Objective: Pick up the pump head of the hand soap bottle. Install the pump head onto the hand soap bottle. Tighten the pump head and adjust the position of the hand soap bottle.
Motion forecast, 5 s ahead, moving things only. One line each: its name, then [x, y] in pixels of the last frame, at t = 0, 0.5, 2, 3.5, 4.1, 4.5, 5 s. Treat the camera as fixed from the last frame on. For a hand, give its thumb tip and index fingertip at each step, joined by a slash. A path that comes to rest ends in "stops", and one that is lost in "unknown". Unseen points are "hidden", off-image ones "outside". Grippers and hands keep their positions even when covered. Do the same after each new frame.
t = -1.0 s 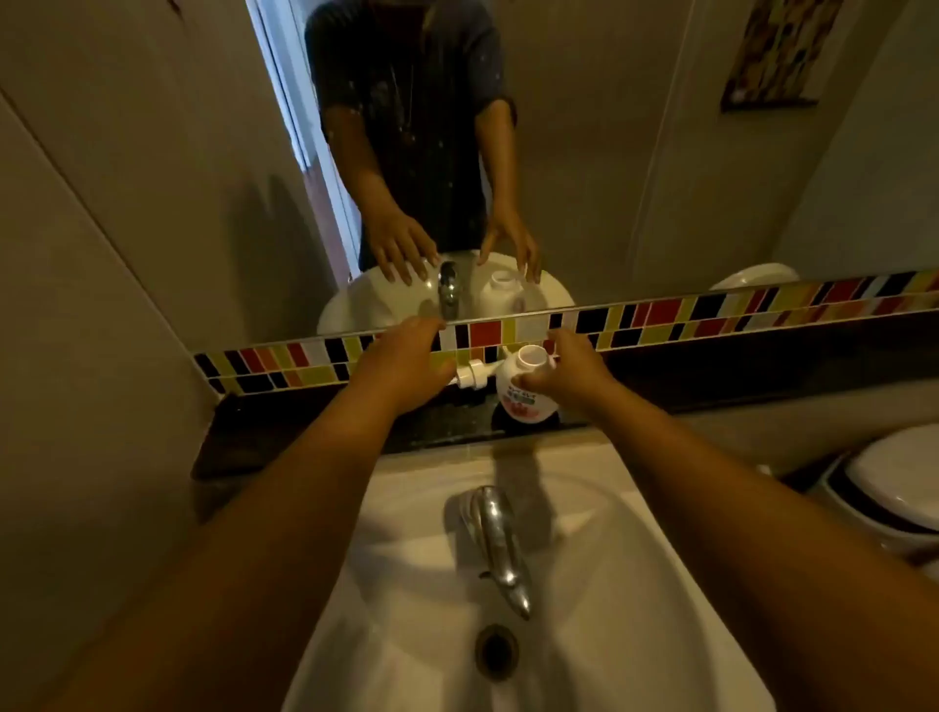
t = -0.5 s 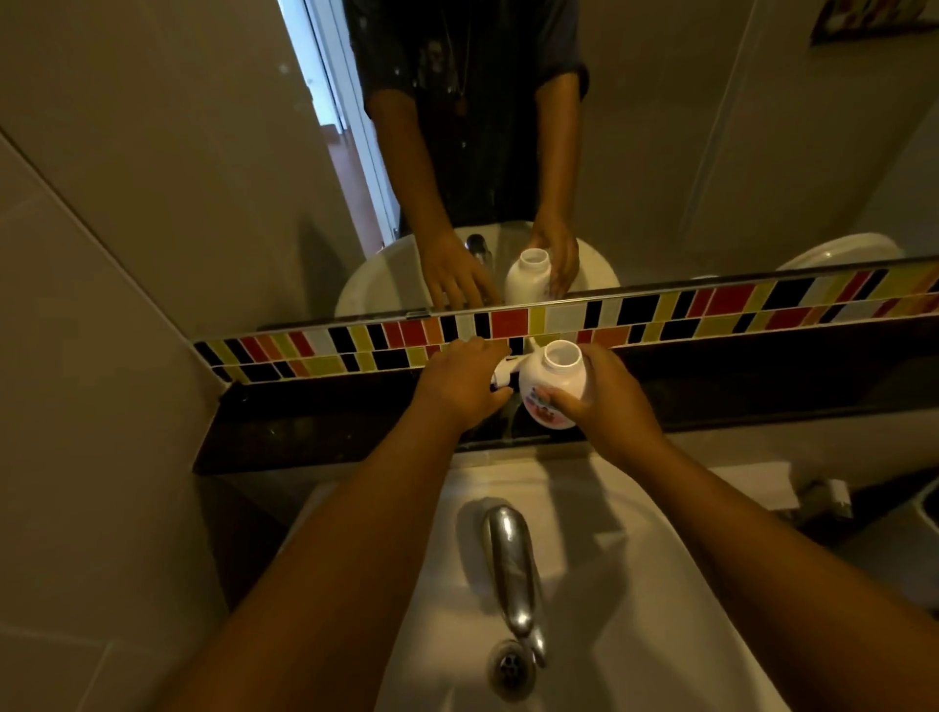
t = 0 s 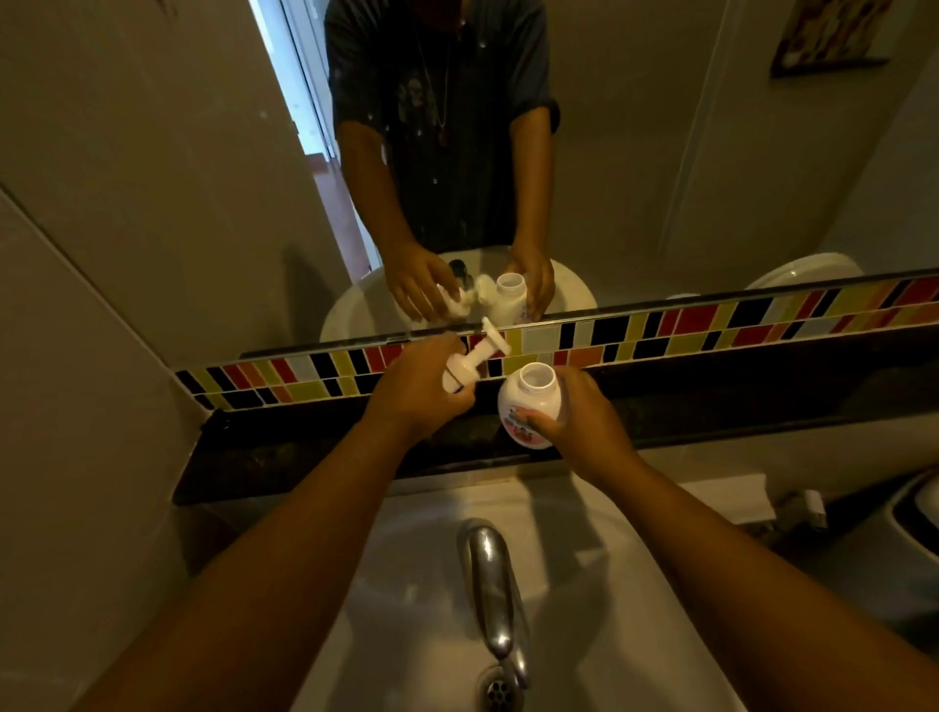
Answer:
white soap pump head: [467, 366] [498, 298] [540, 353] stops
left hand: [477, 389]/[468, 366] [519, 325]/[497, 293] [539, 388]/[540, 341] [532, 393]/[530, 355] [523, 387]/[520, 357] [553, 389]/[532, 344] [557, 391]/[530, 350]

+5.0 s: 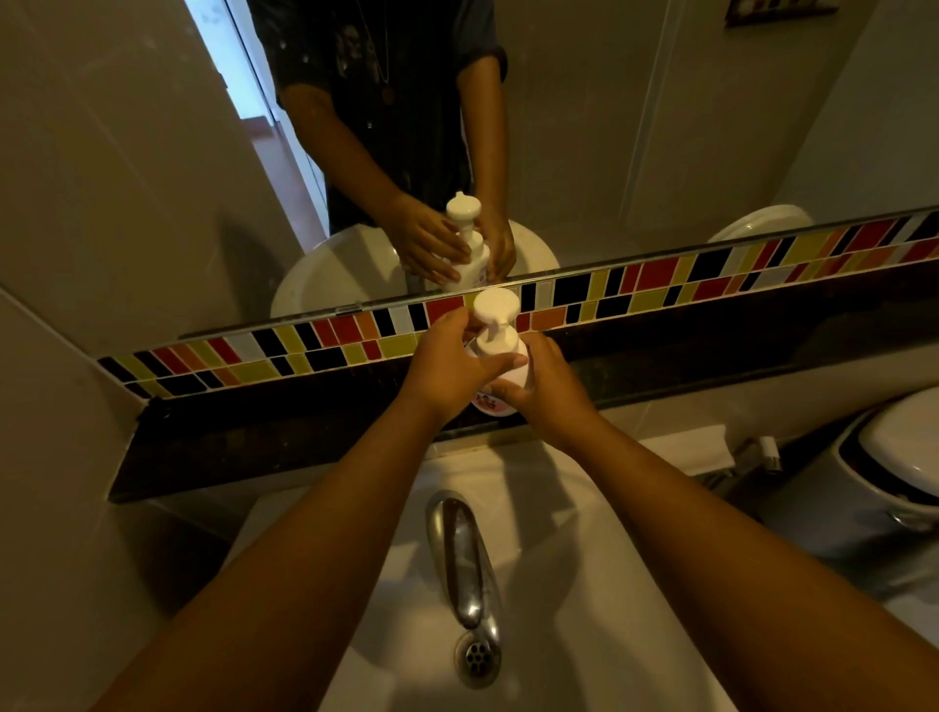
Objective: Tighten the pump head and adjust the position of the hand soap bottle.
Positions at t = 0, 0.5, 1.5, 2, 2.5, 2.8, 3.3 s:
white hand soap bottle: [500, 380] [498, 380] [497, 379] [498, 376] [494, 375] [428, 367] [399, 364]
white soap pump head: [496, 319] [496, 318] [496, 318] [497, 316] [496, 316] [432, 302] [394, 306]
left hand: [519, 354]/[490, 313] [511, 356]/[497, 307] [514, 360]/[500, 308] [502, 378]/[487, 325] [501, 378]/[485, 330] [433, 372]/[414, 323] [391, 370]/[374, 335]
right hand: [483, 379]/[508, 337] [483, 381]/[506, 338] [489, 382]/[504, 337] [508, 329]/[510, 264] [487, 356]/[493, 322] [424, 342]/[425, 310] [389, 340]/[394, 308]

